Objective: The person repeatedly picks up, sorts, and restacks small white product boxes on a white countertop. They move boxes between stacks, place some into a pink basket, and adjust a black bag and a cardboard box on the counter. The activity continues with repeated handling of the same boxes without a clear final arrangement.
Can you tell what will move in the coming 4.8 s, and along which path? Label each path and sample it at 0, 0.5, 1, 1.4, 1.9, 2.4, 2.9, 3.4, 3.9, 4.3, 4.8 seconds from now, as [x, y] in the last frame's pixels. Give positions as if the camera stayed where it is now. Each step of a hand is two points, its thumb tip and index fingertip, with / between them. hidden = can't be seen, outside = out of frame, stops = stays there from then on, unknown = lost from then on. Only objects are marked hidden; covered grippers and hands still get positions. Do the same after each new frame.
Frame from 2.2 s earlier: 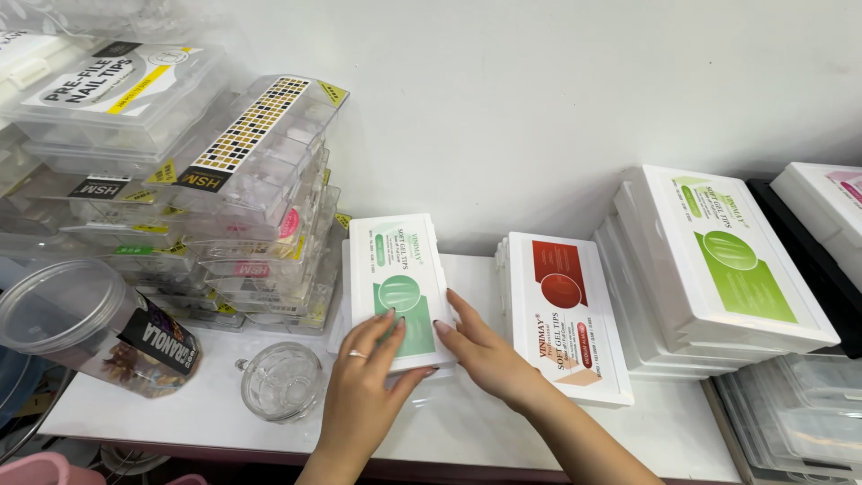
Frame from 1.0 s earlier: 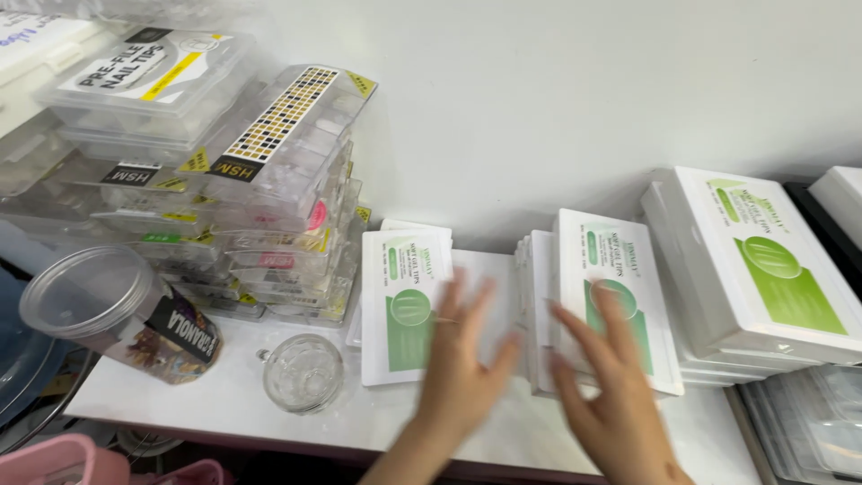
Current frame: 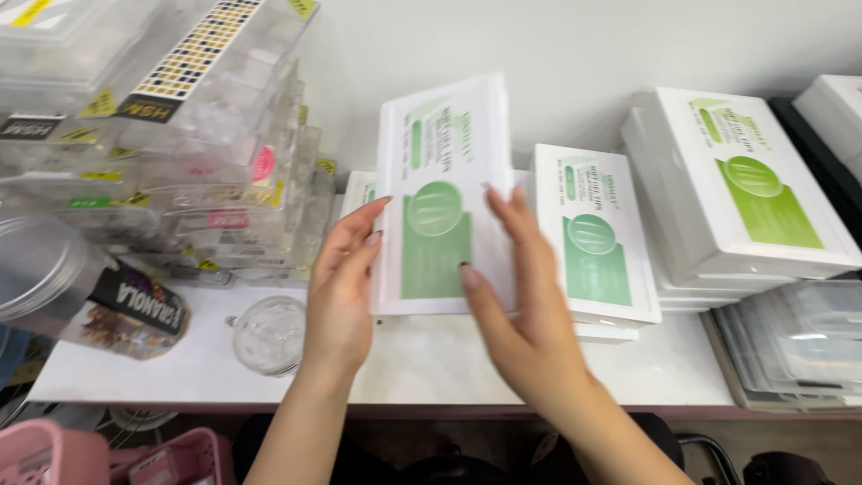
white nail tip box with green label: [442, 198] [602, 227] [612, 243] stops
white nail tip box with teal label: [360, 195] [360, 195] [360, 195] [377, 225] [384, 220] [411, 172] [483, 168] [590, 202] [651, 223] [640, 229] [511, 212]
left hand: [376, 247]/[387, 207] [540, 258]/[566, 226] [355, 260]/[341, 255] [360, 260]/[348, 272] [378, 275]/[363, 245] [383, 269]/[352, 215] [437, 291]/[392, 200] [529, 294]/[508, 213] [628, 343]/[568, 225] [636, 355]/[559, 232] [482, 261]/[468, 208]
right hand: [469, 281]/[491, 201] [646, 278]/[645, 235] [423, 318]/[432, 253] [414, 310]/[425, 265] [430, 280]/[440, 241] [468, 312]/[475, 253] [519, 341]/[538, 264] [632, 322]/[658, 249] [691, 331]/[701, 284] [688, 339]/[693, 293] [560, 318]/[558, 272]

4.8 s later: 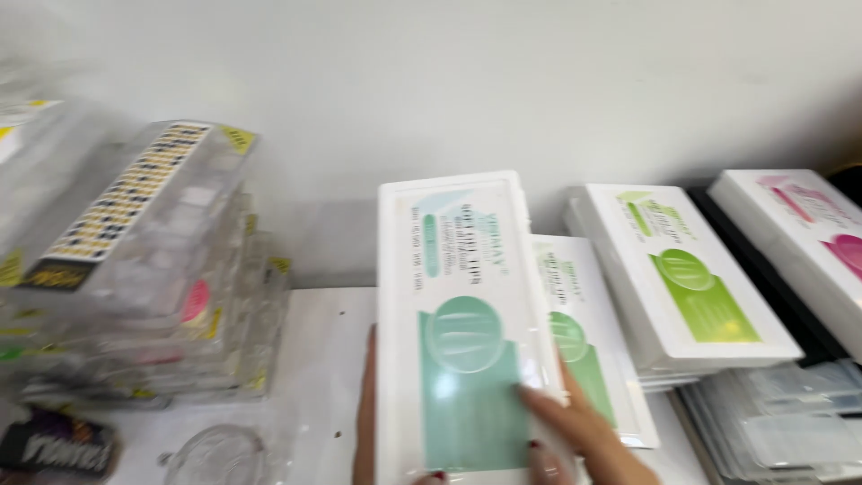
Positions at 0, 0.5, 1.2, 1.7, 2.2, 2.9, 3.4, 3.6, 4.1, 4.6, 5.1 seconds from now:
white nail tip box with mint green label: hidden hidden hidden hidden [545, 318] [545, 318] [545, 318] [543, 316] [466, 299] [322, 327] [304, 314]
white nail tip box with green label: [582, 337] [582, 337] [582, 337] [572, 335] [436, 296] [332, 328] [375, 323] stops
white nail tip box with teal label: [465, 330] [347, 355] [322, 336] [322, 336] [322, 336] [322, 336] [322, 336] [322, 336] [322, 336] hidden hidden
left hand: [439, 387]/[423, 322] [350, 431]/[303, 400] [394, 420]/[376, 369] [538, 374]/[505, 312] [386, 330]/[377, 284] [307, 364]/[278, 330] [439, 356]/[427, 316] [494, 355]/[469, 313] [456, 371]/[412, 288] [347, 428]/[280, 341] [394, 397]/[387, 338]
right hand: [529, 430]/[522, 375] [390, 418]/[385, 384] [424, 472]/[398, 428] [673, 410]/[656, 388] [493, 377]/[491, 328] [374, 387]/[377, 338] [512, 368]/[515, 313] [554, 374]/[561, 326] [488, 382]/[497, 328] [346, 425]/[331, 351] [499, 390]/[497, 342]

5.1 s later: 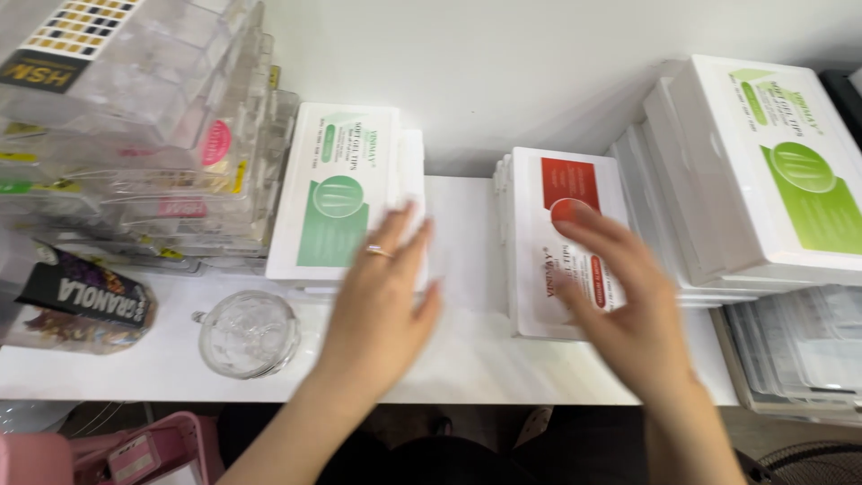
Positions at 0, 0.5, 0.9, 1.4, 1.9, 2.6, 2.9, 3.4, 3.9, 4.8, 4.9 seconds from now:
white nail tip box with lime green label: [788, 164] [788, 164] [786, 172] [701, 178] [386, 187] [338, 188] [331, 181] [327, 190] [335, 189] [347, 175] [343, 175]
small glass cup with handle: [249, 334] [249, 334] [249, 334] [249, 334] [249, 334] [249, 334] [249, 334] [249, 334] [212, 339] [221, 336] [221, 336]
left hand: [429, 286]/[425, 224] [561, 289]/[525, 221] [722, 198]/[665, 269] [646, 217]/[618, 237] [324, 218]/[333, 232] [383, 298]/[373, 220] [393, 325]/[386, 286] [357, 329]/[286, 308] [257, 287]/[270, 268] [286, 287]/[287, 259] [293, 298]/[281, 268]
right hand: [549, 286]/[555, 235] [731, 278]/[676, 274] [803, 258]/[703, 274] [697, 266]/[612, 280] [463, 245]/[460, 205] [407, 168]/[386, 185] [399, 168]/[373, 182] [368, 180]/[373, 186] [370, 174]/[388, 201] [385, 170]/[407, 185] [381, 169]/[406, 173]

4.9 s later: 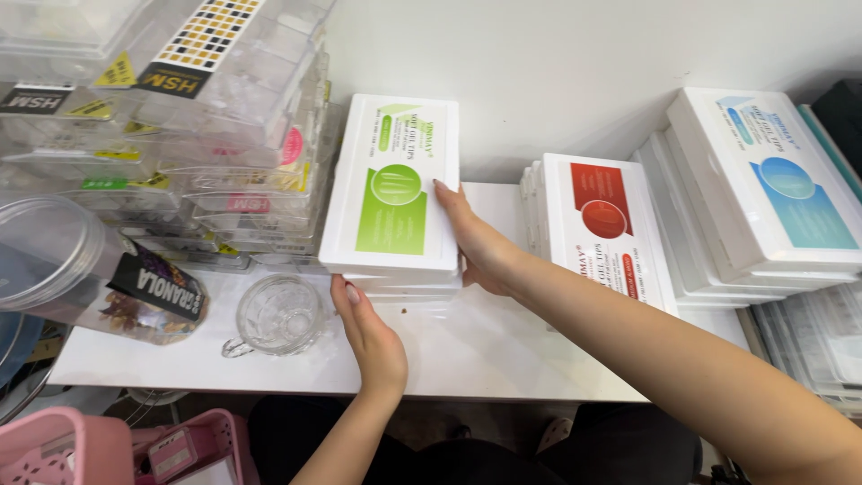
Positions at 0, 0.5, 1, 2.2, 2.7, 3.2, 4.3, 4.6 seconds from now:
white nail tip box with blue label: [778, 178] [778, 178] [782, 189] [394, 177] stops
stack of white boxes with red label: [606, 238] [606, 238] [606, 238] [606, 238] [606, 238] [612, 258] [619, 249] [580, 238]
left hand: [353, 290]/[337, 265] [634, 261]/[632, 191] [752, 186]/[678, 195] [444, 218]/[423, 162] [623, 251]/[611, 211] [608, 288]/[546, 247] [605, 333]/[551, 244] [562, 345]/[545, 283]
right hand: [436, 176]/[449, 182] [778, 151]/[768, 112] [826, 200]/[848, 142] [437, 174]/[444, 134] [706, 206]/[704, 157] [652, 274]/[648, 259] [644, 259]/[621, 268] [608, 249]/[589, 246]

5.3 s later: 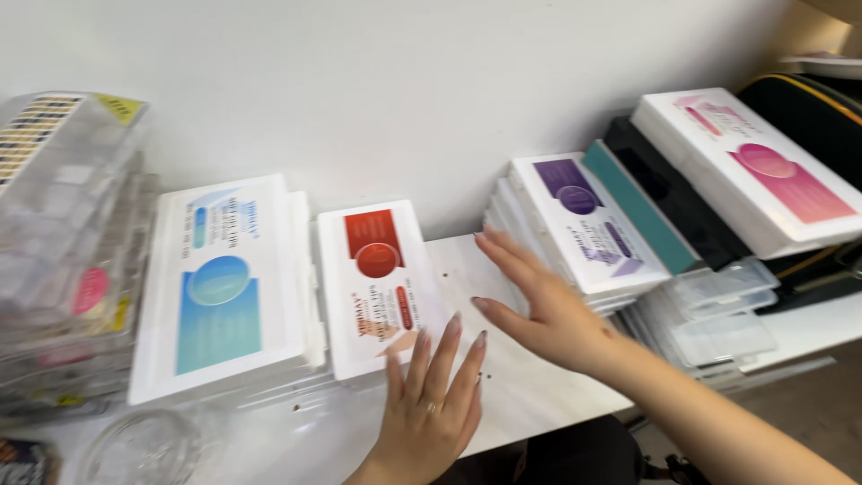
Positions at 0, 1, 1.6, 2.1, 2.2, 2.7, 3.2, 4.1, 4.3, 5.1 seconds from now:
white nail tip box with purple label: [586, 221] [539, 258] [414, 285] [423, 287] [412, 292] [367, 363] [390, 355] stops
white nail tip box with purple label: hidden [586, 240] [586, 240] [561, 251] [531, 250] [398, 280] [375, 252] [358, 252] stops
short stack of white boxes with red label: hidden hidden hidden [555, 265] [555, 265] [555, 265] [555, 265] [563, 271] [571, 271] [514, 270]
left hand: [473, 380]/[478, 345] [520, 306]/[528, 297] [381, 353]/[377, 318] [399, 360]/[386, 323] [385, 363]/[380, 328] [400, 429]/[329, 343] [385, 397]/[386, 389] [517, 404]/[523, 380] [529, 380]/[518, 340] [569, 388]/[520, 316]
right hand: [485, 304]/[484, 238] [542, 343]/[536, 295] [518, 321]/[533, 239] [572, 313]/[576, 265] [549, 302]/[570, 251] [421, 422]/[395, 345] [429, 396]/[437, 257] [550, 351]/[545, 298] [554, 349]/[550, 300] [529, 282]/[550, 261]

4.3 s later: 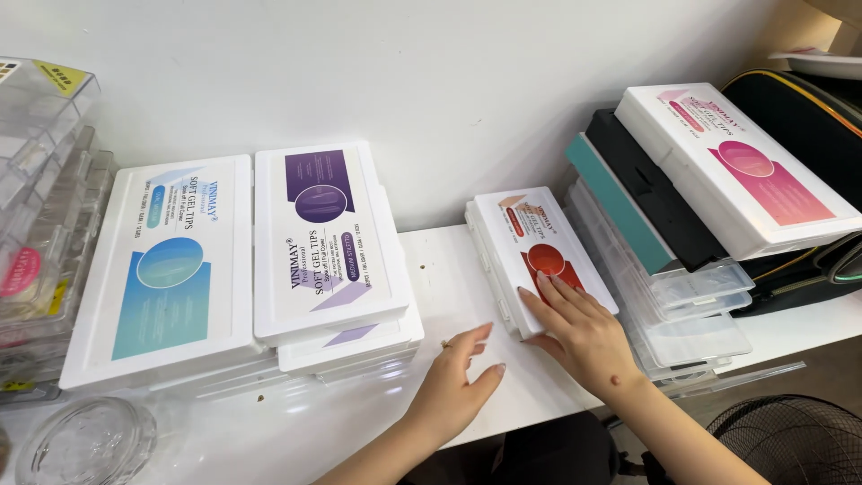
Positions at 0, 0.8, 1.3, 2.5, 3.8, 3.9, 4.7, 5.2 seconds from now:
white nail tip box with purple label: [353, 341] [353, 341] [353, 341] [353, 341] [363, 284] [360, 288] [49, 265] [84, 244]
white nail tip box with purple label: [326, 236] [326, 236] [326, 236] [152, 275] [78, 415] stops
short stack of white boxes with red label: [543, 259] [487, 257] [423, 274] [264, 364] stops
left hand: [498, 370]/[490, 329] [535, 380]/[490, 305] [340, 381]/[314, 289] [166, 404]/[159, 355] [395, 383]/[404, 355] [396, 386]/[403, 360] [92, 413]/[45, 363] [319, 430]/[323, 409]
right hand: [528, 339]/[524, 289] [506, 270]/[530, 249] [441, 280]/[456, 235] [255, 319]/[264, 268] [422, 266]/[414, 272] [420, 263]/[410, 274] [132, 280]/[145, 195] [383, 246]/[391, 216]

